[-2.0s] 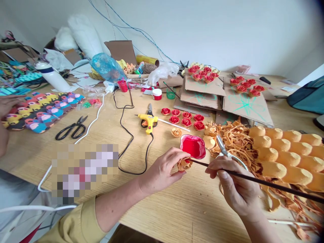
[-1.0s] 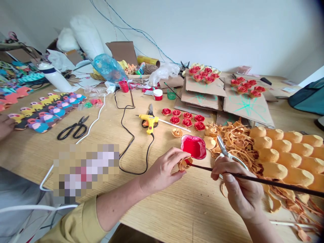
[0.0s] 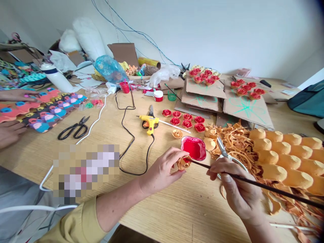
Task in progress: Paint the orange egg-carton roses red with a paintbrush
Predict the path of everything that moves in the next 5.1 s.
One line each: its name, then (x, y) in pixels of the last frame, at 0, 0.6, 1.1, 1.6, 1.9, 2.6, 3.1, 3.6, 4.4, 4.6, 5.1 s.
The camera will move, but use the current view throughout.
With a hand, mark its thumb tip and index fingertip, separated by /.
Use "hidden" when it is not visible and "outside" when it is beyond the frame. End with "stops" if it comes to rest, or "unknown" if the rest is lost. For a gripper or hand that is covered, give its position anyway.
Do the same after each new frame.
orange egg-carton rose with red center: (183, 162) (181, 158) (178, 153) (179, 155) (179, 154) (182, 159) stops
long dark paintbrush: (253, 182) (260, 176) (245, 157) (240, 154) (248, 152) (249, 195) (240, 206) (229, 207) (216, 204) stops
left hand: (184, 169)/(190, 156) (181, 164)/(186, 152) (177, 160)/(183, 144) (177, 160)/(186, 146) (177, 161)/(183, 146) (181, 165)/(187, 153) stops
right hand: (221, 175)/(211, 174) (223, 166)/(216, 165) (212, 156)/(209, 159) (210, 155)/(208, 160) (215, 154)/(212, 163) (206, 172)/(199, 173) (201, 175)/(195, 176) (199, 177)/(192, 178) (198, 181)/(188, 183) (202, 182)/(193, 183) (200, 182)/(190, 183)

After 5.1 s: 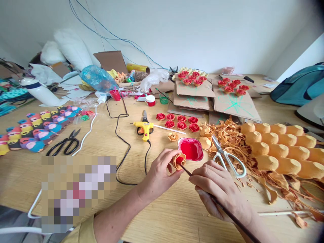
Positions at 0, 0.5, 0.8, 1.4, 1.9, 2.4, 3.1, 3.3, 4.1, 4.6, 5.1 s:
long dark paintbrush: (220, 204) (234, 202) (215, 204) (247, 176) (232, 157) (236, 152) (226, 202) (220, 203) (223, 205) (228, 205) (239, 204)
right hand: (199, 184)/(190, 187) (205, 183)/(196, 183) (198, 185)/(189, 187) (208, 163)/(206, 167) (206, 157)/(204, 160) (206, 156)/(206, 162) (200, 182)/(192, 182) (197, 181)/(188, 183) (200, 181)/(191, 186) (200, 180)/(193, 184) (205, 181)/(198, 183)

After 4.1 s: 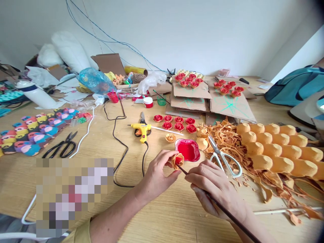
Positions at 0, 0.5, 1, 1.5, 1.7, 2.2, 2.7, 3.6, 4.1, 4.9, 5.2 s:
long dark paintbrush: (218, 204) (223, 204) (233, 203) (252, 172) (232, 161) (221, 157) (250, 180) (250, 199) (252, 198) (256, 191) (256, 193)
left hand: (176, 168)/(181, 155) (176, 169)/(181, 155) (176, 168)/(180, 155) (180, 167)/(177, 151) (180, 165)/(176, 150) (177, 167)/(175, 151) (176, 165)/(178, 152) (176, 169)/(183, 155) (179, 172)/(186, 158) stops
right hand: (195, 182)/(187, 186) (196, 180)/(189, 184) (201, 182)/(194, 183) (205, 163)/(202, 163) (203, 159)/(200, 161) (200, 159)/(197, 161) (211, 169)/(205, 169) (203, 176)/(196, 178) (200, 173)/(194, 175) (203, 176)/(198, 178) (205, 176)/(199, 177)

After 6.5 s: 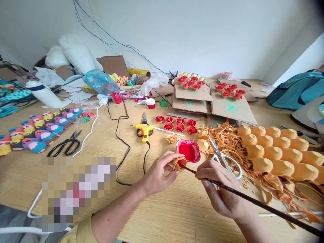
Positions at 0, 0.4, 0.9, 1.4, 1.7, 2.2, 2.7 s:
orange egg-carton rose with red center: (180, 163) (179, 163) (178, 161) (177, 160) (176, 157) stops
long dark paintbrush: (249, 198) (249, 193) (248, 193) (247, 194) (248, 187) (235, 171) (236, 165)
left hand: (179, 172)/(185, 158) (179, 171)/(184, 157) (182, 171)/(182, 155) (182, 169)/(180, 154) (181, 165)/(178, 152) (180, 166)/(179, 151) (173, 164)/(177, 149)
right hand: (204, 179)/(198, 181) (207, 178)/(199, 177) (206, 176)/(199, 176) (205, 177)/(197, 175) (210, 177)/(203, 176) (214, 165)/(207, 162) (208, 161)/(204, 161)

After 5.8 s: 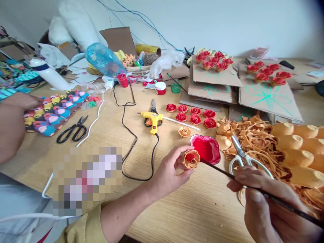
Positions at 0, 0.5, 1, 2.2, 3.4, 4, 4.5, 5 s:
orange egg-carton rose with red center: (191, 159) (193, 160) (194, 163) (191, 159) (193, 164) (185, 153) (185, 152) (183, 150)
long dark paintbrush: (261, 192) (262, 206) (265, 210) (263, 208) (271, 200) (284, 194) (283, 183) (293, 180)
left hand: (194, 171)/(195, 151) (192, 170)/(197, 151) (193, 173)/(201, 154) (193, 171)/(196, 151) (199, 174)/(199, 158) (188, 162)/(190, 147) (192, 162)/(186, 144) (190, 160)/(185, 142)
right hand: (248, 189)/(238, 183) (225, 189)/(219, 186) (219, 186)/(211, 184) (227, 188)/(218, 187) (229, 184)/(222, 182) (246, 179)/(238, 177) (238, 165)/(231, 159) (229, 164)/(225, 165)

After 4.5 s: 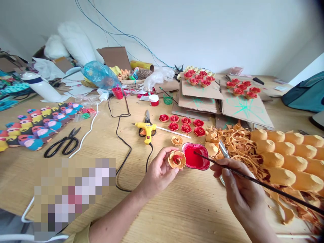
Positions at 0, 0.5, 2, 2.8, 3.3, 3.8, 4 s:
orange egg-carton rose with red center: (177, 160) (175, 158) (183, 168) (183, 169) stops
long dark paintbrush: (257, 182) (264, 179) (255, 191) (253, 205) (231, 207) (236, 207) (233, 208)
left hand: (184, 169)/(178, 153) (182, 168)/(177, 150) (192, 182)/(185, 162) (192, 182)/(182, 162) (189, 178)/(179, 161) (187, 178)/(181, 161) (185, 176)/(180, 161)
right hand: (223, 169)/(217, 164) (216, 169)/(212, 170) (221, 182)/(222, 182) (212, 187)/(212, 186) (211, 193)/(209, 191) (210, 191)/(208, 191) (210, 194)/(209, 193)

